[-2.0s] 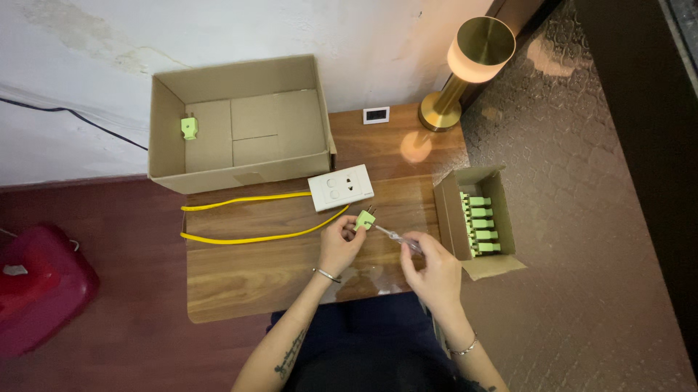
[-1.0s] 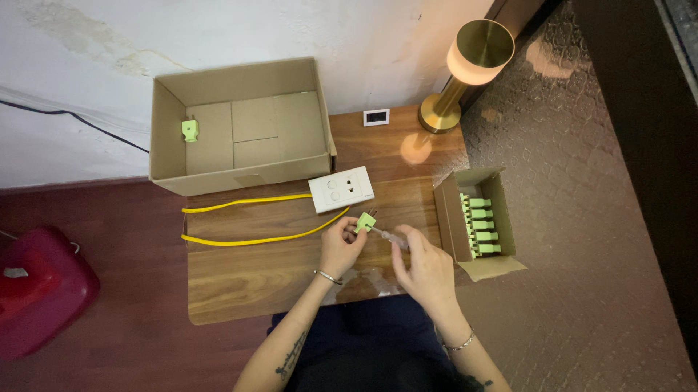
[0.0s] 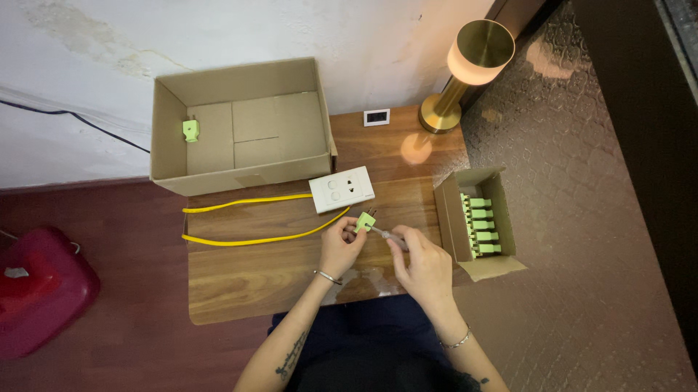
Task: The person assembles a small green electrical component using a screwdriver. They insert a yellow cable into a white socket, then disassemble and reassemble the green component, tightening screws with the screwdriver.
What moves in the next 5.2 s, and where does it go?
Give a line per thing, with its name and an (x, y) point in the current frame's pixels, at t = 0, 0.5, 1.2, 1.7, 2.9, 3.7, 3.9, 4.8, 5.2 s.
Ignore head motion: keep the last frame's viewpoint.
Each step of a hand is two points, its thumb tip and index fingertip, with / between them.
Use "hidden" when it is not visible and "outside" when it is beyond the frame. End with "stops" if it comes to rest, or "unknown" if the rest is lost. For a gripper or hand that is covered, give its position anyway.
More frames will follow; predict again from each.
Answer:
right hand: (387, 242)/(390, 233) (389, 246)/(389, 244) (386, 244)/(388, 245) (387, 243)/(394, 245) (393, 245)/(394, 233) (400, 245)/(393, 240) stops

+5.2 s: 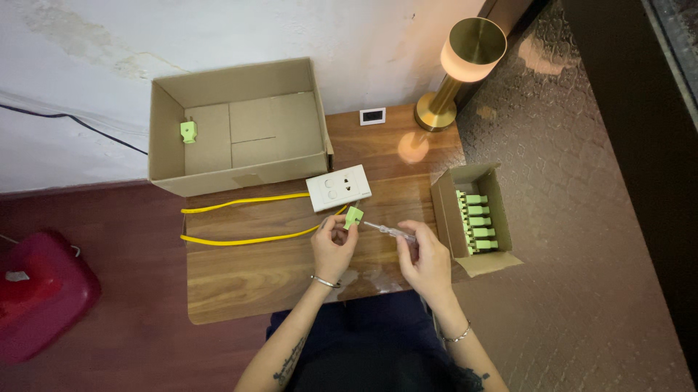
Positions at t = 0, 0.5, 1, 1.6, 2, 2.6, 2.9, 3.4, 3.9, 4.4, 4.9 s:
right hand: (398, 238)/(396, 225) (395, 241)/(394, 232) (396, 238)/(399, 233) (394, 239)/(396, 228) (397, 240)/(399, 220) (397, 243)/(396, 237) (396, 248)/(392, 242) (395, 254)/(390, 250) (388, 244)/(390, 240) (380, 238)/(392, 237) (386, 245)/(391, 238)

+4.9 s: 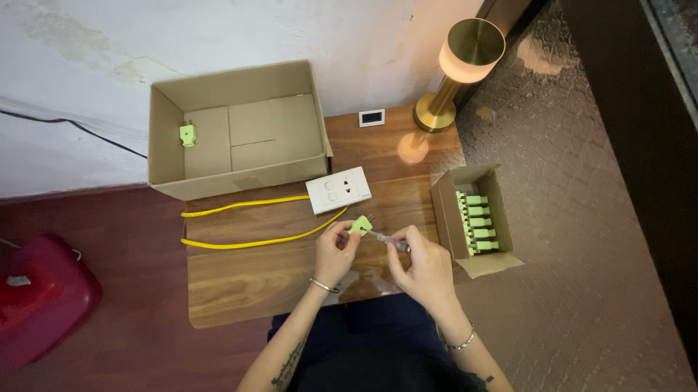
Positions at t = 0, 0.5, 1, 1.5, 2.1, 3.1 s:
clear-handled screwdriver: (387, 240) (383, 237) (384, 237) (386, 238) (401, 215) (389, 214)
left hand: (354, 233)/(355, 224) (350, 229)/(350, 222) (353, 229)/(353, 222) (353, 228)/(353, 220) (350, 220)/(348, 212) (472, 172)/(471, 175)
right hand: (386, 247)/(391, 240) (381, 242)/(389, 240) (378, 239)/(389, 240) (385, 242)/(396, 244) (396, 219)/(404, 220) (382, 227)/(393, 208)

